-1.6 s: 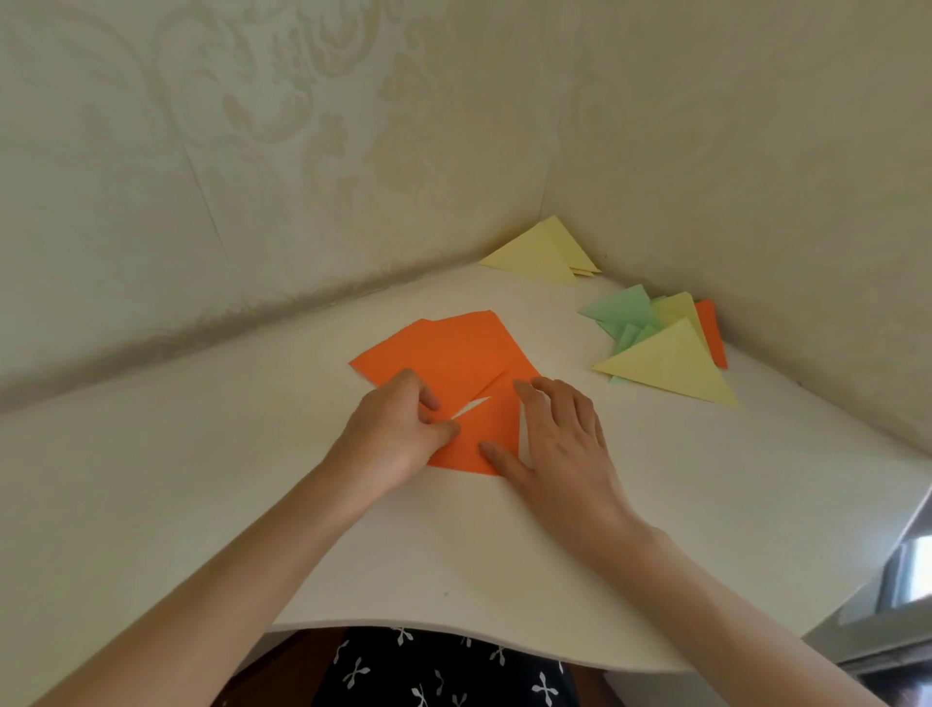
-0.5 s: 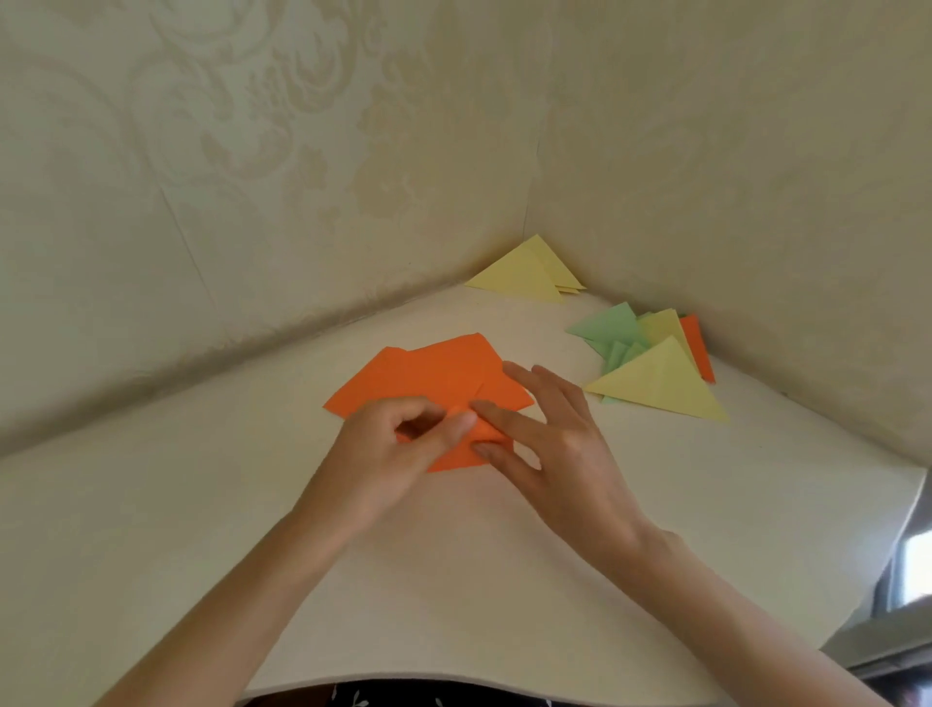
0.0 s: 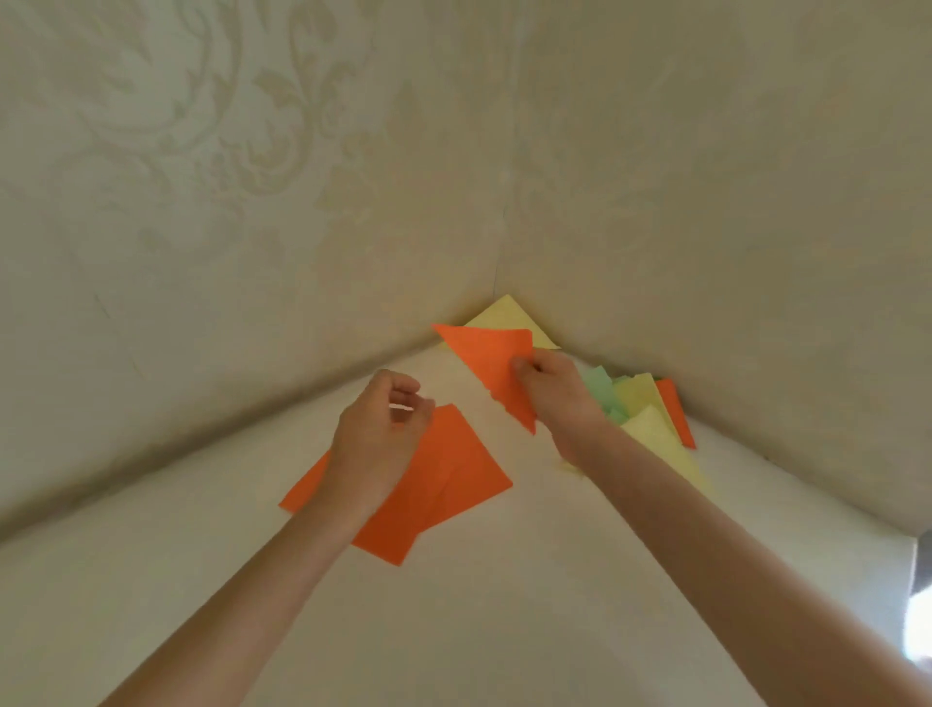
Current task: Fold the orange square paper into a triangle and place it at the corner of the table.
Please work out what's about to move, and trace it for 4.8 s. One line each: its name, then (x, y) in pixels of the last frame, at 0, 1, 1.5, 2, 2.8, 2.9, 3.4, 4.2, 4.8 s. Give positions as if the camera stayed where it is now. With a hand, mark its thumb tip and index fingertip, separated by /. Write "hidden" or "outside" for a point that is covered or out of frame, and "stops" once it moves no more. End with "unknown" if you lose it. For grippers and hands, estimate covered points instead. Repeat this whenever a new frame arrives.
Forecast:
orange paper sheet: (495, 364) (477, 342) (497, 342) stops
orange paper sheet: (403, 500) (403, 500) (403, 500) (347, 516) (351, 499) (343, 504) (383, 522) (384, 519) (384, 538)
left hand: (425, 401)/(423, 395) (419, 455)/(412, 458) (326, 458)/(337, 445) (333, 512)/(340, 493) (305, 488)/(318, 492) (301, 490)/(312, 491) (309, 495)/(315, 461) (343, 526)/(340, 540) (366, 531)/(347, 485)
right hand: (514, 363)/(496, 380) (498, 346)/(495, 342) (459, 412)/(447, 388) (375, 564)/(393, 527) (452, 449)/(441, 456) (463, 467)/(431, 438) (434, 521)/(424, 508) (422, 482)/(465, 510) (419, 492)/(429, 495)

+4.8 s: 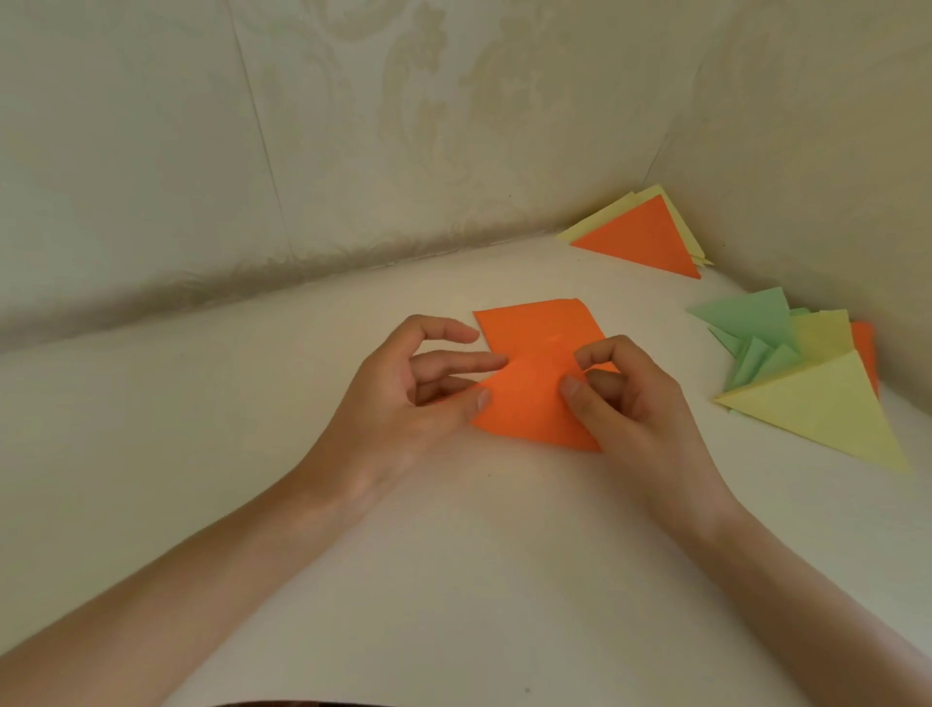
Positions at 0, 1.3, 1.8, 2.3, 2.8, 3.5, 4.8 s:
orange paper sheet: (536, 404) (563, 384) (567, 368) (565, 383) (571, 398) (564, 399) (564, 449)
left hand: (492, 398)/(481, 343) (482, 357)/(458, 297) (477, 344)/(460, 309) (463, 351)/(471, 349) (475, 347)/(491, 359) (457, 346)/(472, 346) (515, 417)/(544, 386)
right hand: (553, 373)/(567, 379) (588, 368)/(570, 354) (594, 359)/(585, 342) (589, 368)/(574, 345) (591, 352)/(587, 377) (582, 354)/(580, 383) (557, 374)/(573, 411)

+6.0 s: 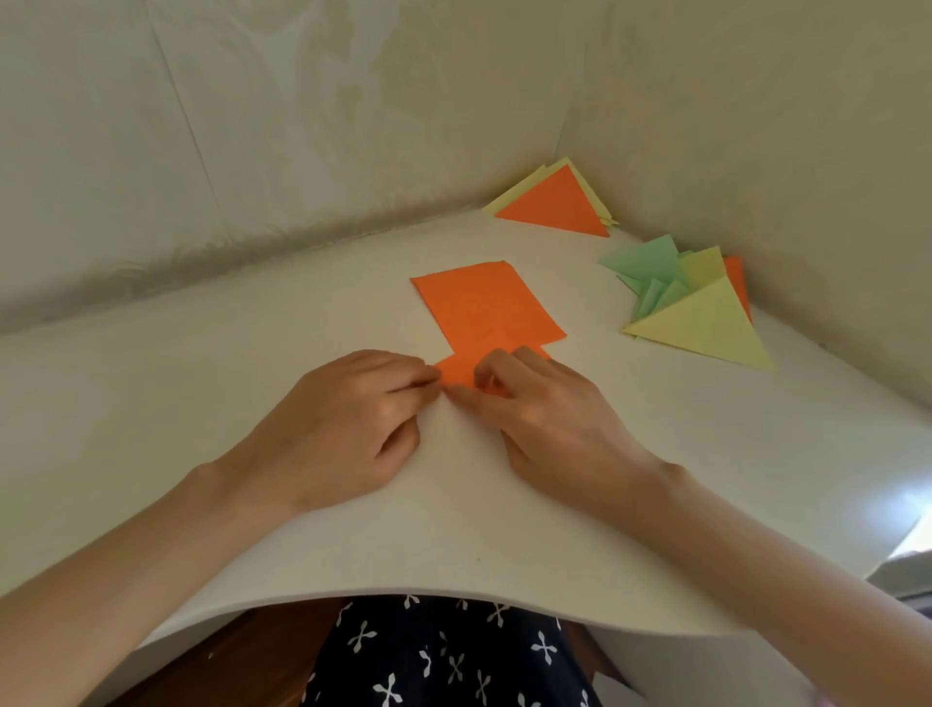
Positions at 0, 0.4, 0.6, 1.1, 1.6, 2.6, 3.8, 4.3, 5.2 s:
orange paper sheet: (473, 363) (497, 373) (504, 376) (476, 369) (482, 361) (466, 349) (451, 355) (452, 351) (473, 354)
left hand: (414, 410)/(432, 399) (425, 387)/(416, 407) (427, 397)/(421, 411) (368, 407)/(374, 394) (461, 378)/(445, 366) (439, 370)/(456, 375) (401, 426)/(454, 433) (404, 435)/(464, 431) (455, 406)/(431, 407)
right hand: (513, 408)/(458, 388) (585, 418)/(537, 405) (614, 425)/(575, 427) (534, 422)/(485, 402) (530, 355)/(510, 341) (467, 421)/(465, 411) (468, 416)/(477, 416) (465, 411)/(470, 400) (485, 390)/(468, 379)

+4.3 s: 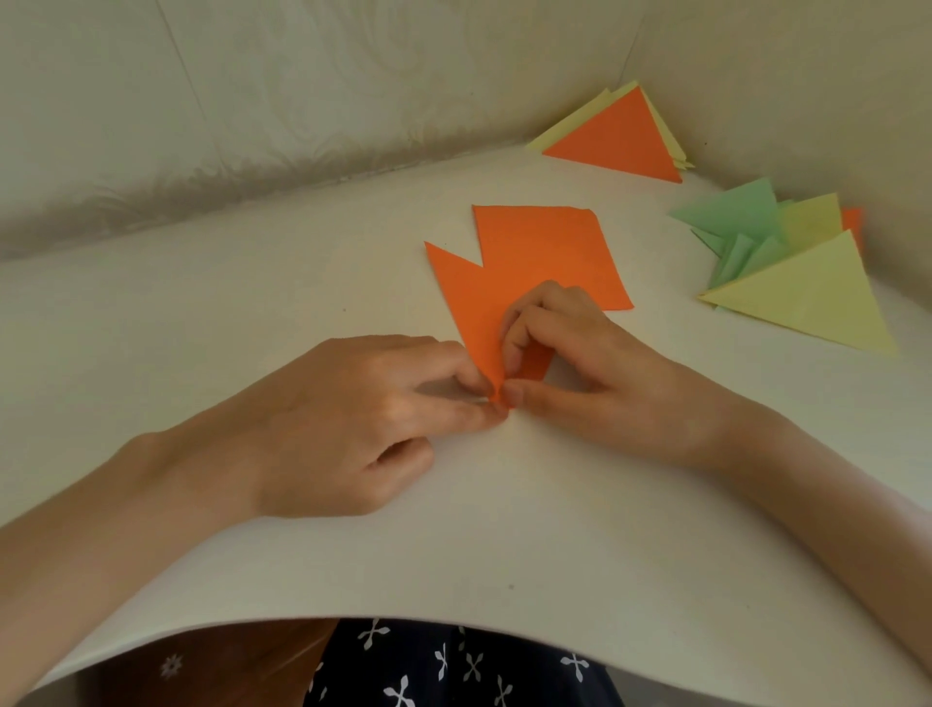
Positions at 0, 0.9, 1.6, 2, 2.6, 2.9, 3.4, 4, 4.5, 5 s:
orange paper sheet: (488, 313) (515, 318) (518, 321) (531, 320) (506, 336) (525, 292) (528, 284) (524, 230) (472, 159) (549, 195)
left hand: (424, 417)/(497, 414) (490, 384)/(459, 382) (472, 364)/(446, 374) (436, 384)/(489, 373) (396, 359)/(404, 394) (457, 306)/(451, 269) (478, 321)/(481, 291) (473, 284)/(495, 292) (439, 260)/(450, 244) (496, 291)/(509, 288)
right hand: (501, 389)/(507, 375) (528, 364)/(505, 349) (500, 346)/(544, 334) (583, 313)/(578, 293) (544, 333)/(507, 327) (527, 323)/(535, 328) (525, 316)/(531, 315) (539, 281)/(556, 309) (565, 243)/(558, 243) (550, 265)/(557, 308)

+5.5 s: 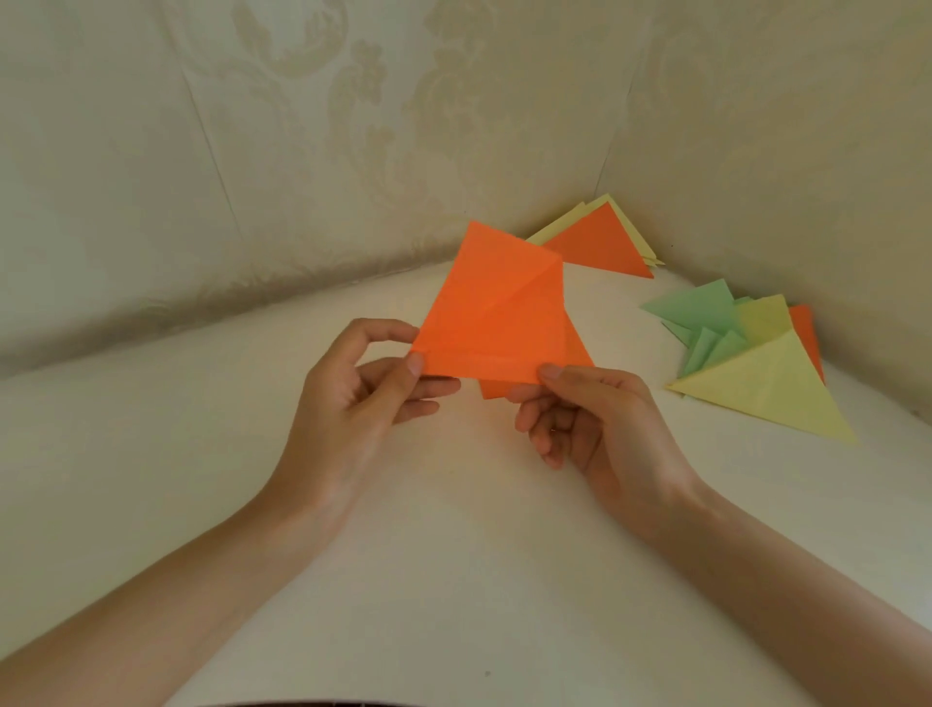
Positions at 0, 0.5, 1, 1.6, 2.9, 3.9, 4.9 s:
orange paper sheet: (498, 311) (493, 333) (509, 338) (526, 348) (488, 370) (566, 240) (588, 243)
left hand: (423, 356)/(430, 341) (432, 332)/(434, 335) (416, 376)/(432, 356) (455, 390)/(463, 384) (425, 299)/(426, 300) (535, 219)/(545, 216) (572, 259)/(562, 259)
right hand: (539, 370)/(512, 402) (532, 376)/(517, 412) (531, 376)/(514, 415) (526, 372)/(515, 388) (559, 359)/(558, 389) (601, 251)/(616, 255) (613, 275)/(596, 268)

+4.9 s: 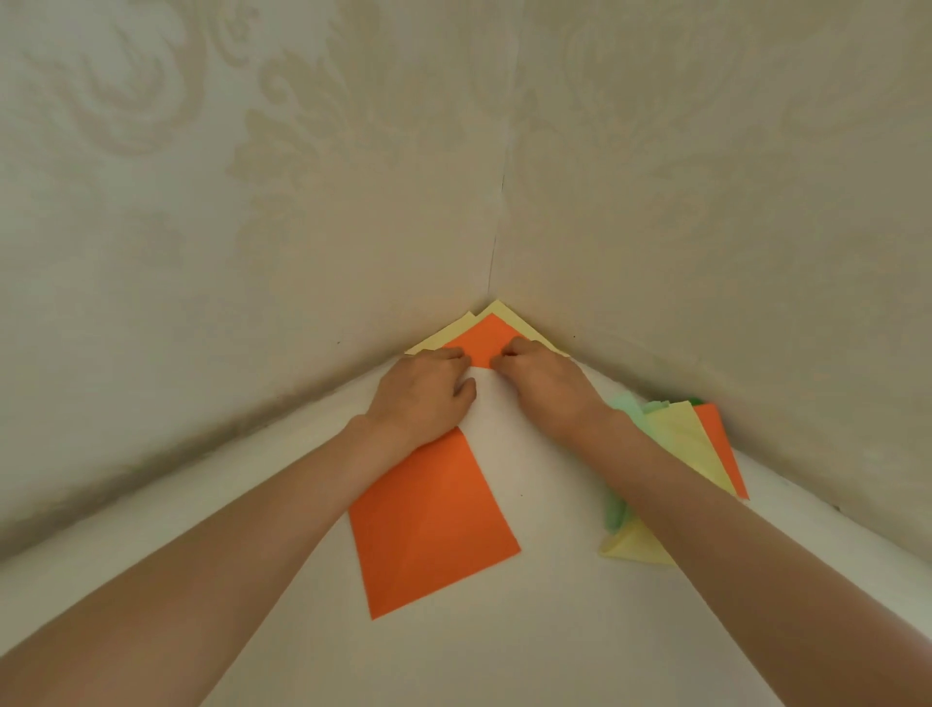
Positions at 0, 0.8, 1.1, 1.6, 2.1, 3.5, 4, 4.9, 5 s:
orange paper sheet: (431, 522) (404, 576) (391, 576) (317, 678) (265, 695) (283, 661) (265, 678) outside outside
left hand: (472, 370)/(464, 361) (293, 589)/(328, 573) (321, 608)/(283, 509) (285, 566)/(291, 558) (260, 555)/(258, 549) (266, 642)/(262, 585) (271, 631)/(254, 575) (309, 666)/(323, 649) (312, 674)/(325, 670)
right hand: (520, 375)/(502, 365) (419, 606)/(420, 528) (475, 480)/(488, 534) (422, 552)/(413, 541) (382, 677)/(357, 646) (378, 578)/(424, 586) (353, 618)/(394, 604) (325, 641)/(323, 657) (326, 648)/(323, 664)

